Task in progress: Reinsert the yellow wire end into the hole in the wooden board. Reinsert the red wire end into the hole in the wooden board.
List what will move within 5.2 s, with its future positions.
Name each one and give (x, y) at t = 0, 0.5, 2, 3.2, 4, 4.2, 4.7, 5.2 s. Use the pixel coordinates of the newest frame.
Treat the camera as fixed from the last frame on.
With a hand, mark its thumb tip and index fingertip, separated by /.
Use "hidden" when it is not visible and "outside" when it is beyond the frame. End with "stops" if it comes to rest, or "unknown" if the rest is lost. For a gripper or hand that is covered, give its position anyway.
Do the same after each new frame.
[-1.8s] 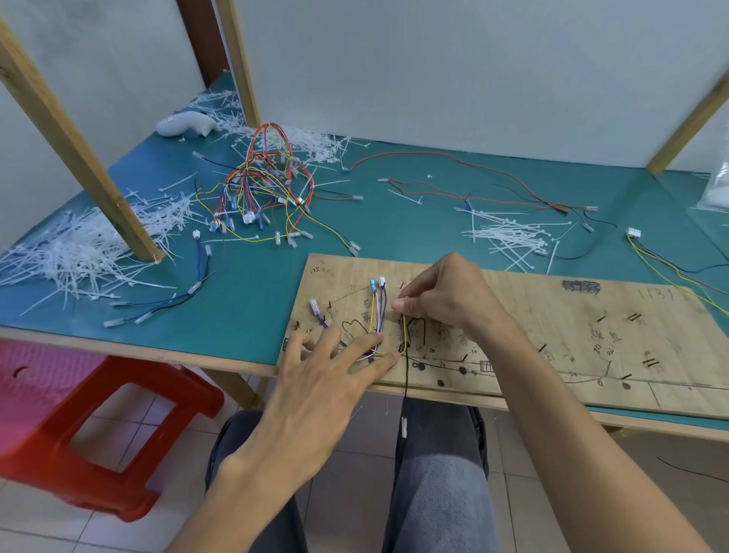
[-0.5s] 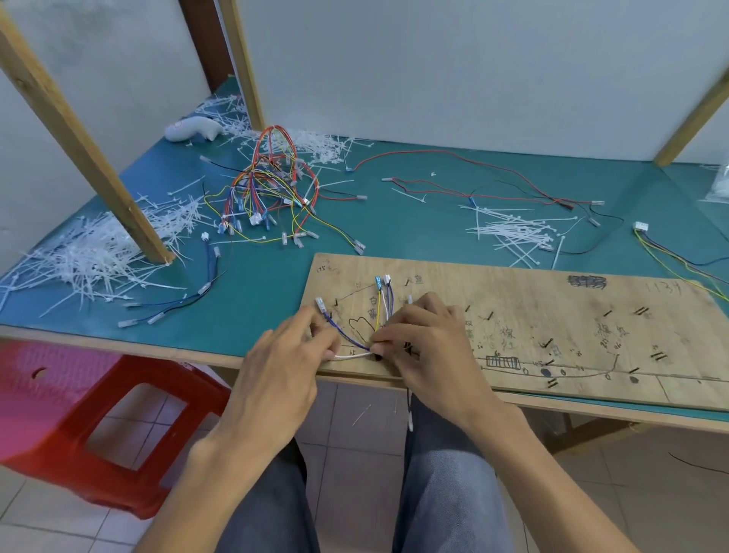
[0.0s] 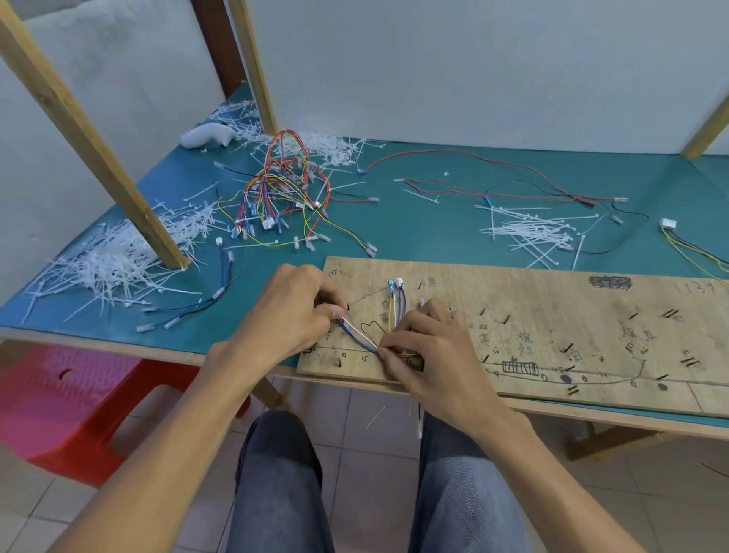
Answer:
yellow, white and blue wire harness: (394, 319) (394, 320) (396, 334) stops
thick red wire: (485, 158) (485, 158) (510, 153) (560, 94) (608, 138) (568, 299) (416, 343) (414, 349)
left hand: (339, 311)/(343, 310) (341, 316)/(353, 308) (391, 169)/(400, 175) (426, 156)/(430, 165) (333, 229)/(335, 247) (346, 255)/(353, 269) (314, 303)/(321, 308) (308, 320)/(313, 315)
right hand: (382, 347)/(380, 349) (375, 353)/(383, 348) (460, 242)/(477, 274) (590, 100)/(558, 115) (625, 177)/(648, 156) (603, 284)/(606, 262) (407, 338)/(405, 361) (422, 344)/(420, 357)

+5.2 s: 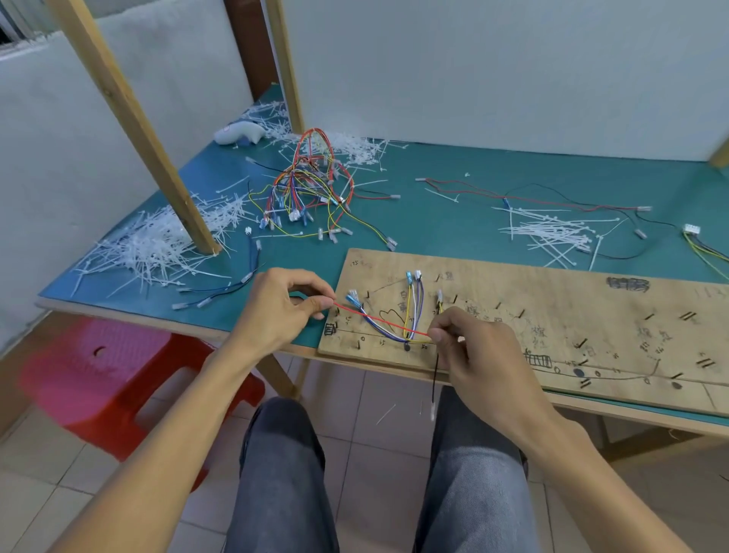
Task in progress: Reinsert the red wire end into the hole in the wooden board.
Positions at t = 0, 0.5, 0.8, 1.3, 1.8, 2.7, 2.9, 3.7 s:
thick red wire: (431, 335) (431, 353) (459, 354) (503, 353) (540, 353) (548, 359) stops
left hand: (330, 305)/(335, 300) (333, 313)/(341, 309) (340, 339)/(370, 308) (393, 378)/(414, 337) (391, 375)/(412, 342) (391, 383)/(404, 336) (396, 377)/(407, 337) (516, 202)/(503, 199)
right hand: (438, 330)/(436, 343) (439, 345)/(432, 350) (447, 351)/(446, 347) (527, 359)/(511, 351) (581, 360)/(555, 353) (635, 432)/(588, 370) (596, 372)/(595, 362) (588, 272)/(581, 302)

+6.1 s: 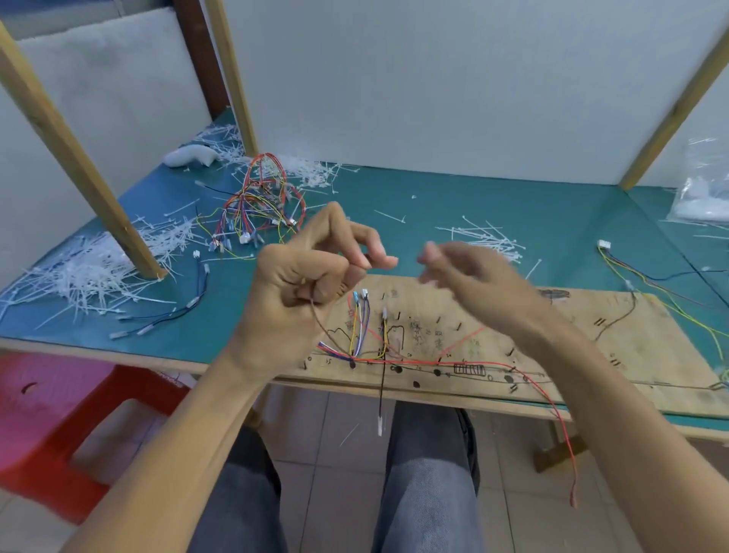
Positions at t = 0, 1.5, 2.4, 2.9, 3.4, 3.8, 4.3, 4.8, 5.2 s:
thin red wire with black ends: (461, 341) (393, 326) (433, 345) (434, 375) (446, 378) (445, 384) (429, 384) (440, 346) (436, 381)
left hand: (350, 275)/(327, 312) (299, 365)/(303, 358) (299, 352)/(300, 344) (298, 359)/(300, 350) (287, 380)/(301, 362) (339, 413)/(362, 356) (344, 418)/(368, 357) (342, 427)/(366, 360) (342, 433)/(365, 366)
right hand: (428, 242)/(417, 271) (364, 326)/(365, 252) (414, 303)/(409, 327) (405, 317)/(413, 333) (411, 330)/(420, 336) (417, 343)/(434, 344) (402, 328)/(422, 334) (403, 319)/(399, 315) (396, 312)/(399, 312)

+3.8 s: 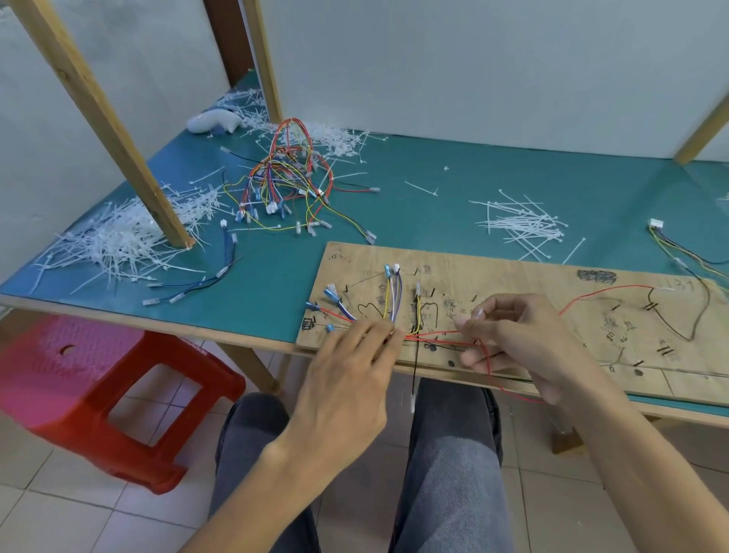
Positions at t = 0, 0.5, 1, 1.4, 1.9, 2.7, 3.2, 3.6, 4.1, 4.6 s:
thin red wire with black ends: (489, 365) (469, 365) (484, 328) (479, 365) (488, 332) (493, 263) (460, 368) (461, 323) (467, 346) (466, 338)
left hand: (371, 388)/(395, 333) (376, 394)/(401, 333) (373, 402)/(398, 337) (373, 408)/(396, 342) (374, 405)/(398, 339) (371, 413)/(398, 343) (379, 405)/(400, 347) (378, 328)/(390, 319) (427, 297)/(413, 297) (408, 288)/(403, 293)
right hand: (455, 322)/(473, 323) (438, 305)/(458, 312) (439, 297)/(434, 292) (431, 288)/(434, 288) (447, 299)/(430, 290) (435, 287)/(435, 298) (431, 290)/(434, 303) (427, 284)/(425, 293) (428, 277)/(427, 287) (416, 279)/(430, 296)

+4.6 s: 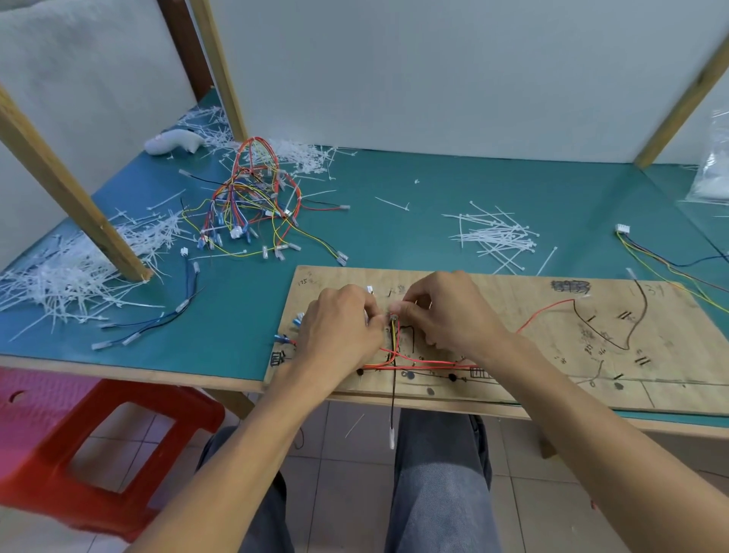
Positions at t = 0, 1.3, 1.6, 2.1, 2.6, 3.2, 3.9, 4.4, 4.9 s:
thin red wire with black ends: (444, 361) (452, 407) (451, 411) (448, 419) (454, 433) (428, 436) (466, 435) (499, 395) (525, 388)
left hand: (382, 313)/(377, 317) (382, 348)/(373, 360) (381, 351)/(370, 372) (381, 356)/(377, 356) (380, 357)/(379, 347) (385, 368)/(378, 369) (392, 369)/(387, 352) (400, 366)/(382, 356) (400, 363)/(382, 360)
right hand: (390, 302)/(405, 319) (381, 311)/(380, 304) (406, 325)/(390, 305) (417, 332)/(377, 311) (411, 329)/(381, 285) (393, 385)/(410, 374) (477, 437)/(484, 455) (514, 395)/(543, 352) (571, 365)/(570, 379)

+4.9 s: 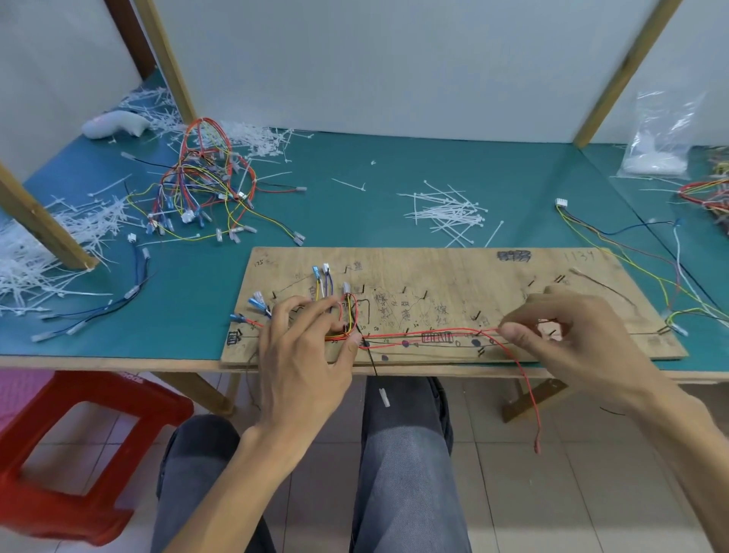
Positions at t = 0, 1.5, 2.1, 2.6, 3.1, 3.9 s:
thick red wire: (450, 331) (450, 331) (451, 330) (450, 333) (441, 333) (426, 324)
thin red wire with black ends: (467, 345) (484, 340) (483, 339) (460, 335) (457, 337) (449, 325)
left hand: (356, 333)/(339, 332) (356, 335)/(342, 335) (358, 334)/(341, 338) (356, 334)/(342, 339) (344, 325)/(339, 330) (334, 322)/(328, 319)
right hand: (504, 320)/(506, 334) (565, 336)/(573, 353) (520, 407)/(528, 409) (466, 329)/(462, 327) (478, 329)/(474, 320) (479, 330)/(465, 321)

